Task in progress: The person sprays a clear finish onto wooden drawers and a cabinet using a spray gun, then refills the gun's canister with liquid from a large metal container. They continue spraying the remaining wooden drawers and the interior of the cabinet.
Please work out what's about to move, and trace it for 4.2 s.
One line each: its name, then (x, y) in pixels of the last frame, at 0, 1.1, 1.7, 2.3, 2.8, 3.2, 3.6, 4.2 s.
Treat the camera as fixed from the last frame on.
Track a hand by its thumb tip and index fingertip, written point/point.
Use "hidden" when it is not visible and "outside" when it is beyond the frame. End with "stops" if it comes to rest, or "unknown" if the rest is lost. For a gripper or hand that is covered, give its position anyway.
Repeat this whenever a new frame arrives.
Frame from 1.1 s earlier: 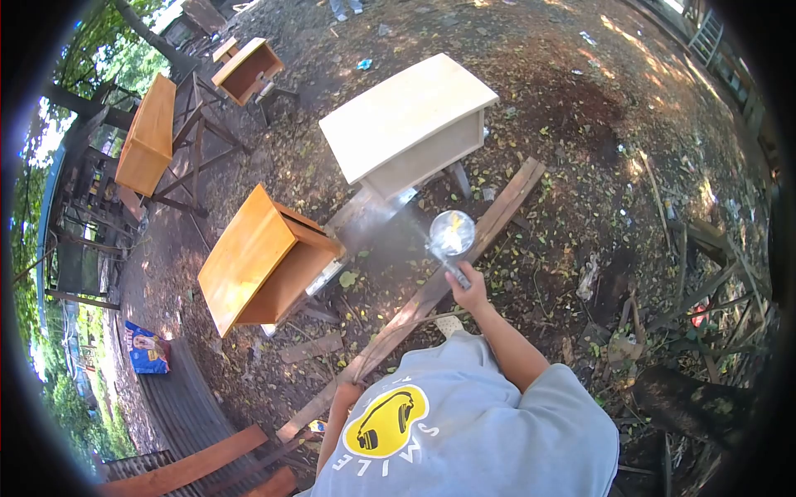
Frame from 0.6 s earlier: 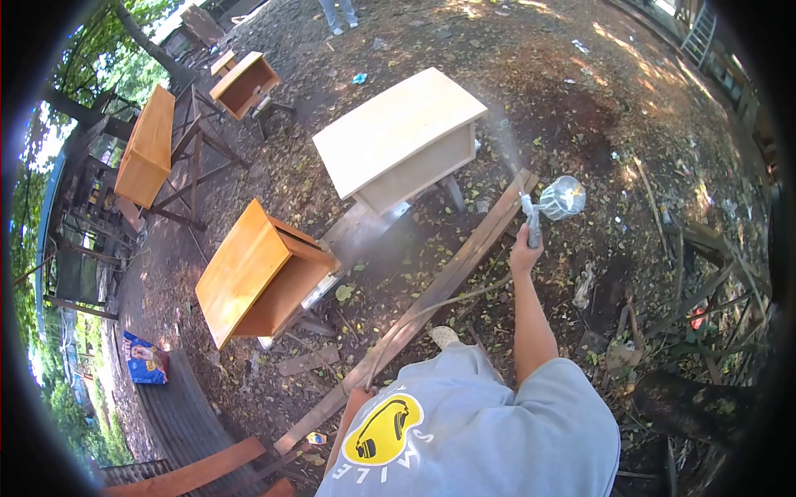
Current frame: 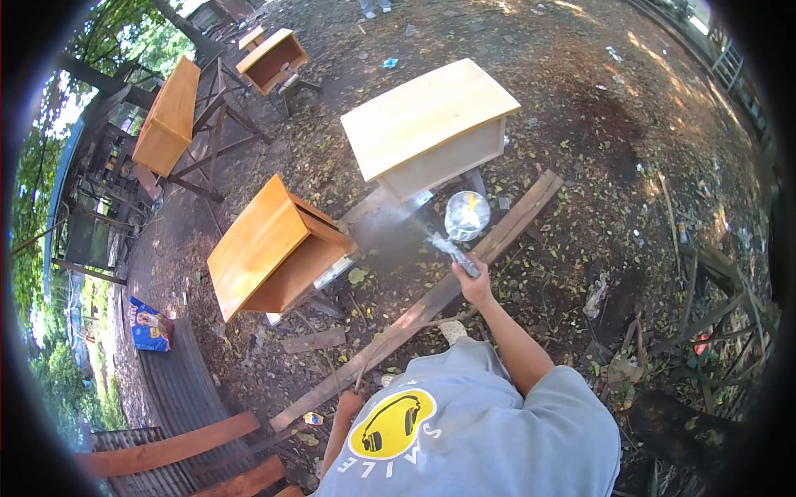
spray gun with metal canister: (460, 232) (469, 214) (505, 192) (529, 180) (459, 208) (512, 181) (507, 182) (453, 203)
air hose: (429, 324) (427, 335) (435, 317) (433, 306) (422, 335) (430, 315) (431, 314) (410, 336)
left hand: (365, 390)/(358, 397) (372, 398)/(365, 402) (378, 380)/(374, 390) (377, 384)/(375, 396) (373, 398)/(369, 406) (375, 393)/(372, 401) (374, 387)/(373, 398) (368, 404)/(364, 417)
right hand: (455, 265)/(456, 259) (464, 245)/(468, 246) (492, 222)/(496, 221) (507, 200)/(512, 203) (455, 237)/(459, 235) (493, 203)/(501, 206) (490, 205)/(496, 207) (443, 228)/(449, 228)

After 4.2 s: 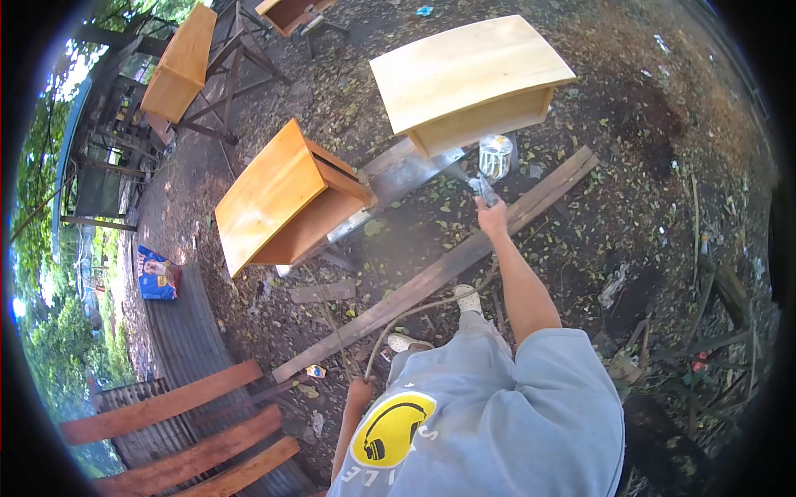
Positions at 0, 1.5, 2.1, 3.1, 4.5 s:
spray gun with metal canister: (490, 169) (602, 163) (516, 165) (246, 345) (160, 255)
air hose: (425, 306) (455, 271) (416, 303) (323, 373) (216, 304)
left hand: (375, 375)/(369, 387) (385, 344)/(379, 353) (375, 364)/(372, 369) (333, 419)/(341, 425) (217, 349)/(220, 355)
right hand: (476, 196)/(482, 196) (575, 182)/(577, 183) (494, 203)/(499, 202) (263, 378)/(270, 377) (162, 279)/(167, 275)

